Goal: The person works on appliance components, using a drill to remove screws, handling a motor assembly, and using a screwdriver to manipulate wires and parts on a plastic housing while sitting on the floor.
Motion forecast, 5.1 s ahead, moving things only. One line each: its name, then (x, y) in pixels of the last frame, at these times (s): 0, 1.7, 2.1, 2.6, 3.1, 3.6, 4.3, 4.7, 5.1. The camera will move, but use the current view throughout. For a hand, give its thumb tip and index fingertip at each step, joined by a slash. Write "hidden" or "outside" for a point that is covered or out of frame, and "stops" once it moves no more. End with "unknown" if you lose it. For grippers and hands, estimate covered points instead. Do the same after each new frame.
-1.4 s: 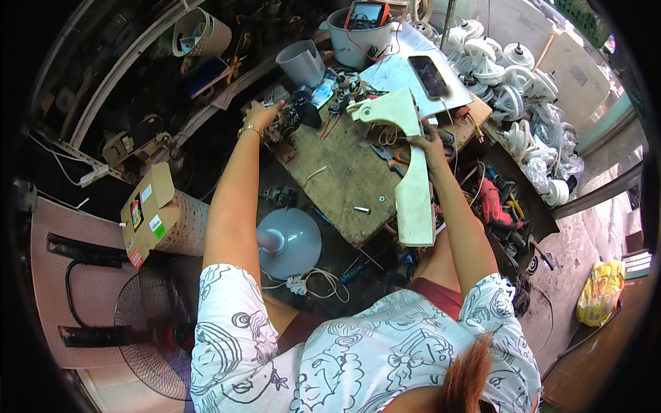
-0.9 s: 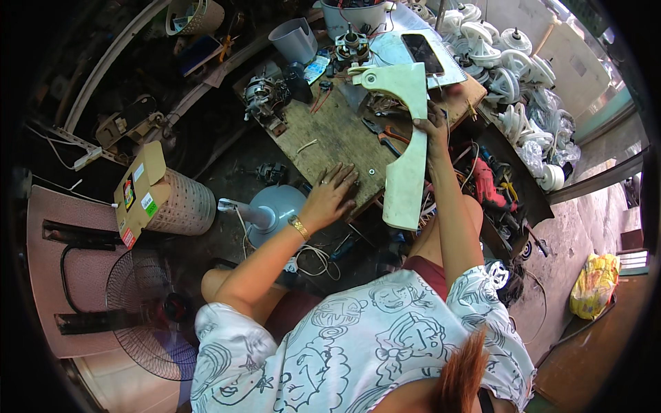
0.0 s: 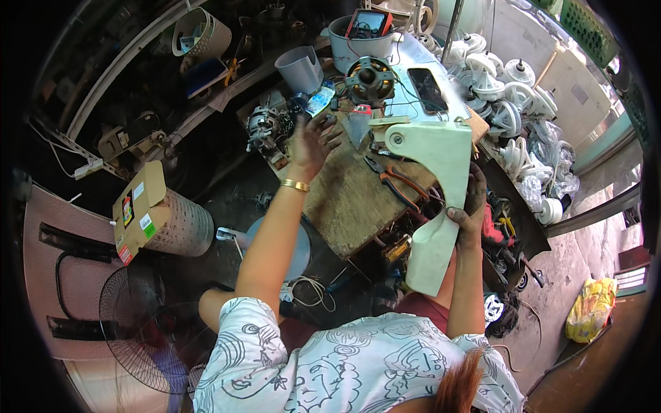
cream plastic fan housing: (444, 191) (409, 278) (418, 289) stops
fan motor with coloured wires: (370, 81) (342, 229) (338, 224) (345, 226) (340, 223) (338, 224) (339, 232) stops
long blue-handled screwdriver: hidden hidden hidden hidden hidden hidden hidden (336, 272) (304, 251)
left hand: (302, 115)/(330, 116) (332, 219)/(337, 209) (334, 209)/(332, 203) (344, 207)/(346, 199) (316, 196)/(314, 195) (335, 204)/(329, 201) (343, 295)/(341, 287) (355, 290)/(360, 282) (304, 264)/(303, 263)
right hand: (450, 211)/(469, 163) (415, 307)/(431, 269) (468, 263)/(470, 251) (421, 303)/(423, 298) (411, 287)/(417, 277) (408, 310)/(413, 300) (428, 306)/(436, 296) (461, 320)/(465, 311) (500, 269)/(504, 261)

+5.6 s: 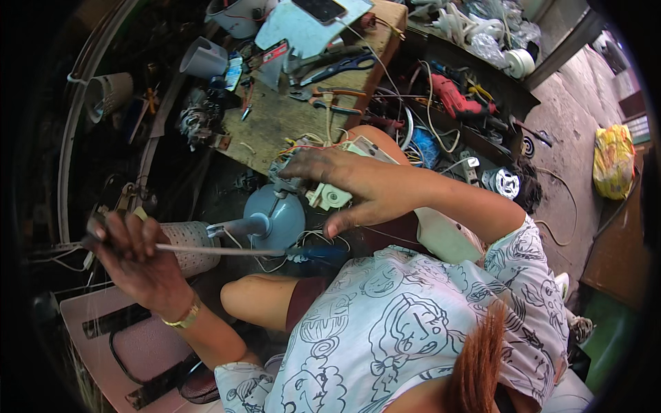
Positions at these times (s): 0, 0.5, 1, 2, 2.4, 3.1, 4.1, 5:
fan motor with coloured wires: (288, 173) (288, 173) (293, 177) (300, 177) (301, 176) (299, 177) (292, 173) (302, 172)
long blue-handled screwdriver: (232, 251) (287, 111) (397, 48) (394, 97) (394, 99) (397, 100) (386, 107) (363, 94)
left hand: (93, 230)/(112, 233) (121, 176)/(127, 185) (284, 179)/(276, 172) (291, 179)/(290, 171) (285, 178)/(294, 172) (288, 175)/(293, 169) (265, 167)/(267, 161) (311, 185)/(271, 153)
right hand: (326, 232)/(292, 168) (395, 99)/(392, 80) (532, 5)/(508, 3) (472, 15)/(453, 20) (474, 16)/(452, 21) (476, 24)/(459, 30) (465, 35)/(446, 40) (418, 7)/(397, 15)

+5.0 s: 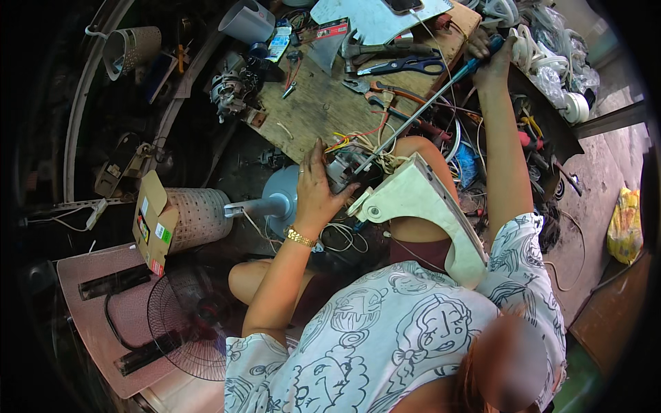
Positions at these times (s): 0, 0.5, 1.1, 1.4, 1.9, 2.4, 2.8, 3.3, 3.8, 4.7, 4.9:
fan motor with coloured wires: (347, 168) (331, 177) (331, 177) (329, 185) (342, 188) (344, 191) (346, 192) (361, 191) stops
long blue-handled screwdriver: (431, 101) (430, 105) (413, 106) (408, 114) (423, 152) (430, 172) (433, 172) (445, 179) (428, 166) (437, 166) (452, 171)
left hand: (354, 185)/(319, 141) (433, 120)/(422, 93) (415, 115)/(408, 99) (344, 200)/(296, 182) (358, 212)/(314, 181) (358, 211)/(314, 184) (361, 212)/(317, 186) (375, 211)/(329, 185) stops
right hand: (514, 32)/(490, 31) (494, 33)/(484, 30) (453, 73)/(451, 66) (442, 91)/(435, 78) (473, 137)/(461, 121) (477, 161)/(467, 145) (482, 159)/(480, 145) (492, 164)/(508, 166) (453, 149)/(449, 130) (458, 148)/(436, 132) (468, 167)/(443, 151)

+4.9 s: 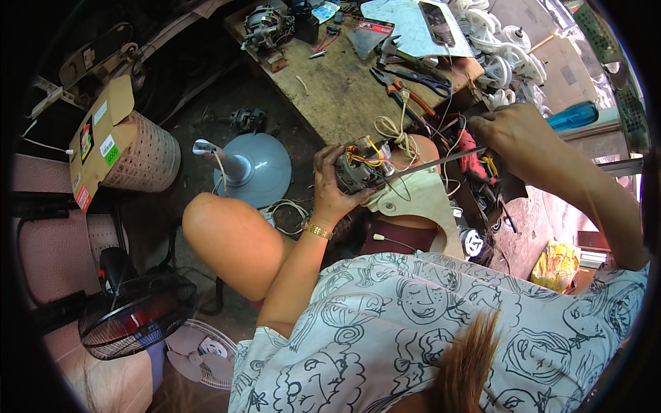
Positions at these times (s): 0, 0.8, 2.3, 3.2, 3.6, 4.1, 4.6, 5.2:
long blue-handled screwdriver: (483, 148) (478, 143) hidden (462, 109) (463, 111) (462, 109) (457, 87) (447, 94)
left hand: (375, 189)/(344, 148) (364, 189)/(339, 149) (362, 184)/(339, 152) (362, 182)/(341, 154) (362, 182)/(342, 153) (369, 187)/(342, 153) stops
right hand: (496, 146)/(481, 133) (476, 138)/(460, 119) unknown

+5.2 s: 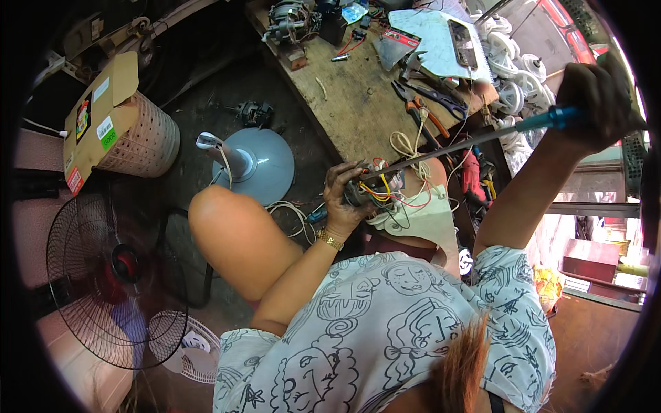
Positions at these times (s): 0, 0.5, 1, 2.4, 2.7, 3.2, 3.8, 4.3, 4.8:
long blue-handled screwdriver: (485, 137) (507, 138) (494, 124) (488, 135) (485, 132) (495, 133) (496, 133) (493, 136) (405, 137)

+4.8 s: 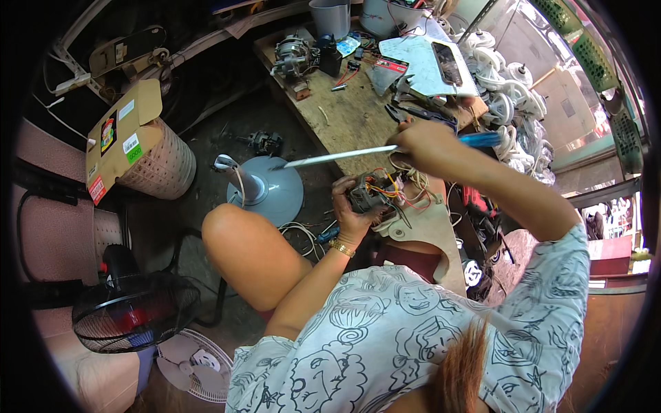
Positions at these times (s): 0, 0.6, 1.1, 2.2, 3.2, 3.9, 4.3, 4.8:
long blue-handled screwdriver: (395, 149) (366, 178) (384, 97) (391, 220) (409, 125) (389, 185) (398, 189) (398, 184)
left hand: (388, 208)/(354, 185) (390, 217)/(364, 177) (382, 214)/(364, 179) (381, 215)/(364, 180) (376, 221)/(348, 178) (337, 225)/(332, 222) (356, 232)/(352, 229) (332, 208)/(327, 207)
right hand: (402, 160)/(399, 148) (375, 188)/(373, 176) (381, 130)/(385, 117) (392, 218)/(385, 211) (405, 159)/(412, 138) (394, 200)/(385, 171) (395, 202)/(387, 173) (397, 201)/(392, 170)

